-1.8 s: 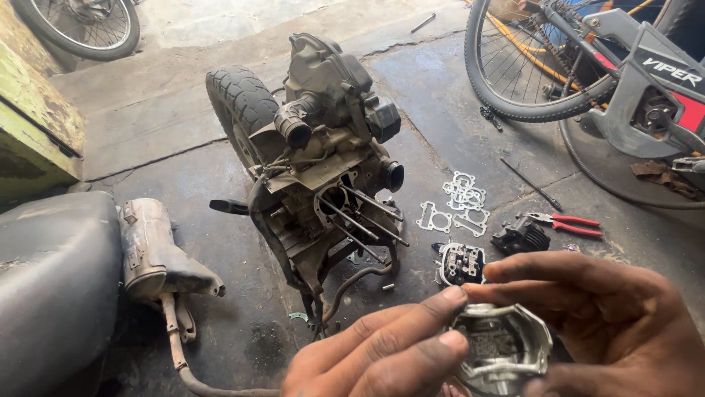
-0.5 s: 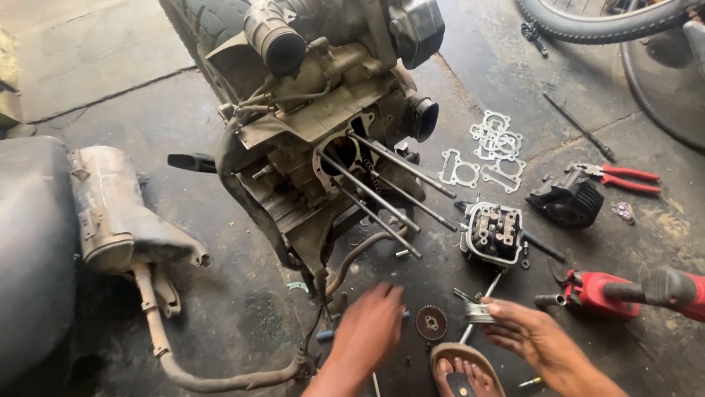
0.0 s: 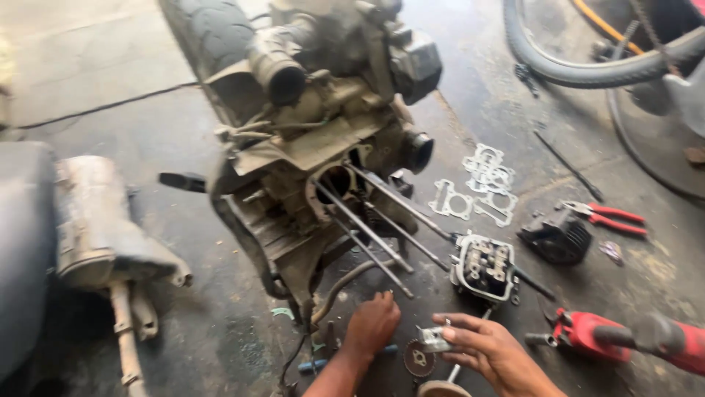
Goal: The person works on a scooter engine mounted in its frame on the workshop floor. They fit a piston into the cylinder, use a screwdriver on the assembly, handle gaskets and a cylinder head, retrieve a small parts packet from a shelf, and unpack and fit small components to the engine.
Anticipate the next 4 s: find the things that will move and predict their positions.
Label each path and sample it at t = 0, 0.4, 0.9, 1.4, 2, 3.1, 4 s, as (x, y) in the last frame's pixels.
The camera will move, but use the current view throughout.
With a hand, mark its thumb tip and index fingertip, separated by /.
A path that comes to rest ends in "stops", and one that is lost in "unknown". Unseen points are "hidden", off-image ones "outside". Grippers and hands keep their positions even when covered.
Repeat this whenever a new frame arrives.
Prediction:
silver piston: (434, 339) (450, 349) (438, 342) (418, 335) (381, 342) stops
bare steel piston pin: (390, 293) (371, 287) (350, 279) (330, 272) (332, 242) (330, 228) (329, 226)
left hand: (387, 310)/(385, 310) (375, 310)/(378, 310) (374, 308)/(373, 313) (339, 282)/(343, 264) (332, 245)/(336, 233) (329, 237)/(331, 229) (325, 236)/(329, 228)
right hand: (453, 331)/(437, 321) (463, 337)/(450, 331) (449, 330)/(434, 320) (421, 341)/(418, 320) (360, 256)/(361, 233) (359, 251)/(361, 221) (354, 250)/(358, 220)

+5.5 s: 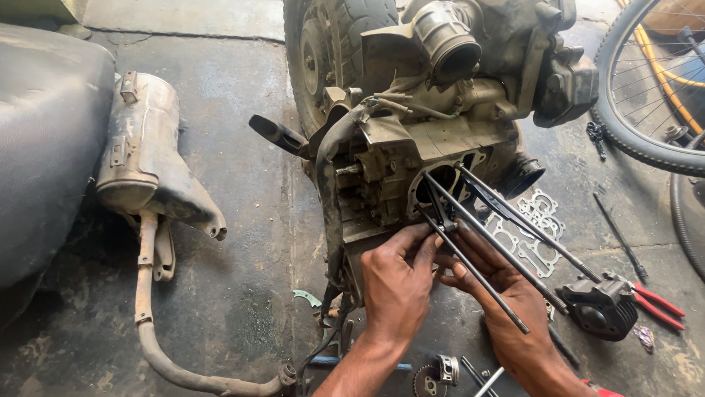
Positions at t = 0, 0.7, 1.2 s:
bare steel piston pin: (445, 228) (426, 245) (424, 262)
left hand: (434, 239)/(434, 230) (419, 254)/(421, 243) (406, 269)/(420, 264)

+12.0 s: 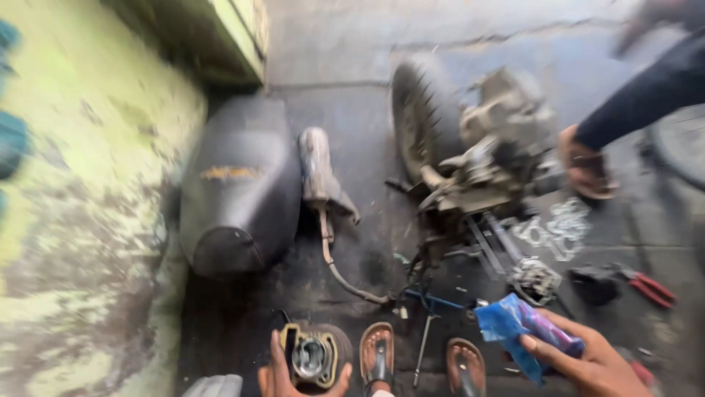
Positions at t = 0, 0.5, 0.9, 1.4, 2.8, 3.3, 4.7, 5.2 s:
engine cylinder block: (315, 356) (311, 297) (308, 287) (308, 275) (331, 288) stops
blue plastic parts packet: (527, 333) (437, 319) (446, 327) (432, 307) (468, 293) (472, 283) (468, 304) (463, 308)
left hand: (332, 386)/(271, 353) (326, 306)/(284, 282) (324, 288)/(280, 272) (326, 279)/(283, 264) (454, 287)/(452, 272) (447, 289)/(444, 271) (456, 286)/(456, 280) (445, 286)/(456, 286)
right hand: (525, 345)/(517, 325) (439, 317)/(442, 298) (448, 330)/(448, 311) (436, 315)/(420, 300) (485, 298)/(457, 287) (486, 293)/(468, 276) (466, 314)/(458, 297) (481, 296)/(470, 287)

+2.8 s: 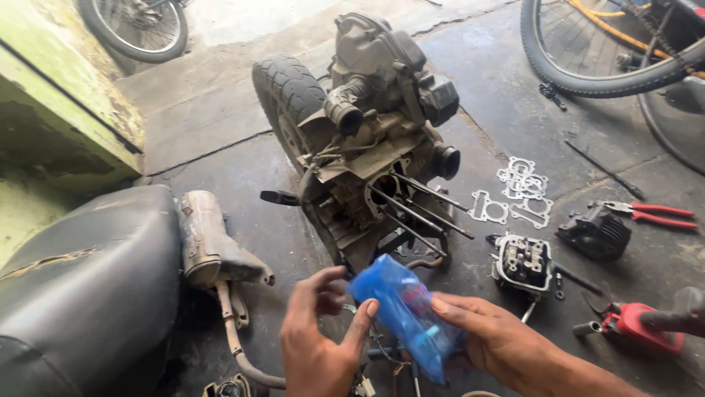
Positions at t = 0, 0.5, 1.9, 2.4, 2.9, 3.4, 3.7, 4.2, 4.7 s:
blue plastic parts packet: (405, 313) (419, 300) (421, 327) (421, 337) (424, 342) (434, 343) (437, 351) (414, 391) (416, 374)
piston pin in clear wrapper: hidden hidden hidden hidden hidden hidden (408, 350) (374, 343) (388, 335)
left hand: (381, 310)/(377, 292) (393, 325)/(382, 301) (389, 311)/(386, 301) (380, 319)/(399, 314) (395, 330)/(395, 338) (429, 359)/(412, 355) (406, 364)/(404, 353) (368, 344)/(369, 324) (386, 338)/(381, 332)
right hand: (430, 312)/(400, 315) (438, 308)/(412, 296) (420, 351)/(408, 331) (438, 318)/(426, 313) (441, 317)/(410, 314) (436, 340)/(411, 311) (442, 348)/(418, 316) outside/(419, 384) (402, 352)/(390, 331)

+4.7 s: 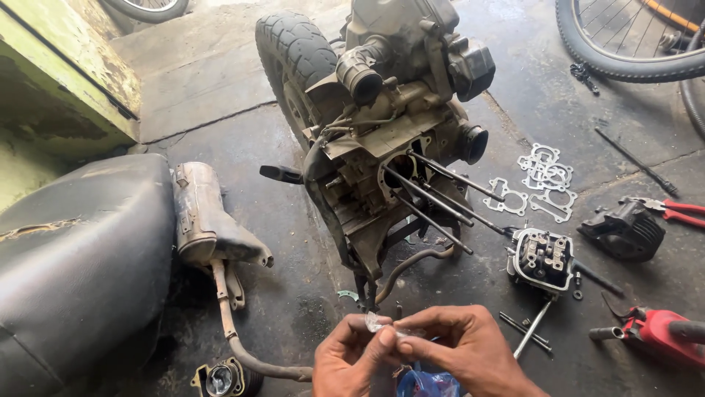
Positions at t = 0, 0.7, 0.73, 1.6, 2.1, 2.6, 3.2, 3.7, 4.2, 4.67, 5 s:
piston pin in clear wrapper: (391, 330) (405, 333) (407, 333) (401, 325) (424, 335) (422, 344) (421, 342) (431, 341) (435, 303) (407, 347) (407, 328)
left hand: (389, 333)/(383, 326) (381, 322)/(384, 304) (384, 323)/(386, 305) (398, 329)/(394, 316) (398, 326)/(396, 313) (400, 328)/(398, 316) (415, 333)/(405, 317) (415, 336)/(409, 326) (441, 365)/(437, 358) (402, 317)/(398, 297) (394, 308)/(393, 314)
right hand: (406, 349)/(394, 325) (424, 331)/(402, 327) (423, 334)/(401, 327) (414, 331)/(402, 319) (427, 313)/(418, 308) (420, 323)/(410, 321) (429, 310)/(417, 310) (428, 310)/(416, 311) (455, 283)/(433, 274) (417, 351)/(391, 308) (419, 346)/(404, 340)

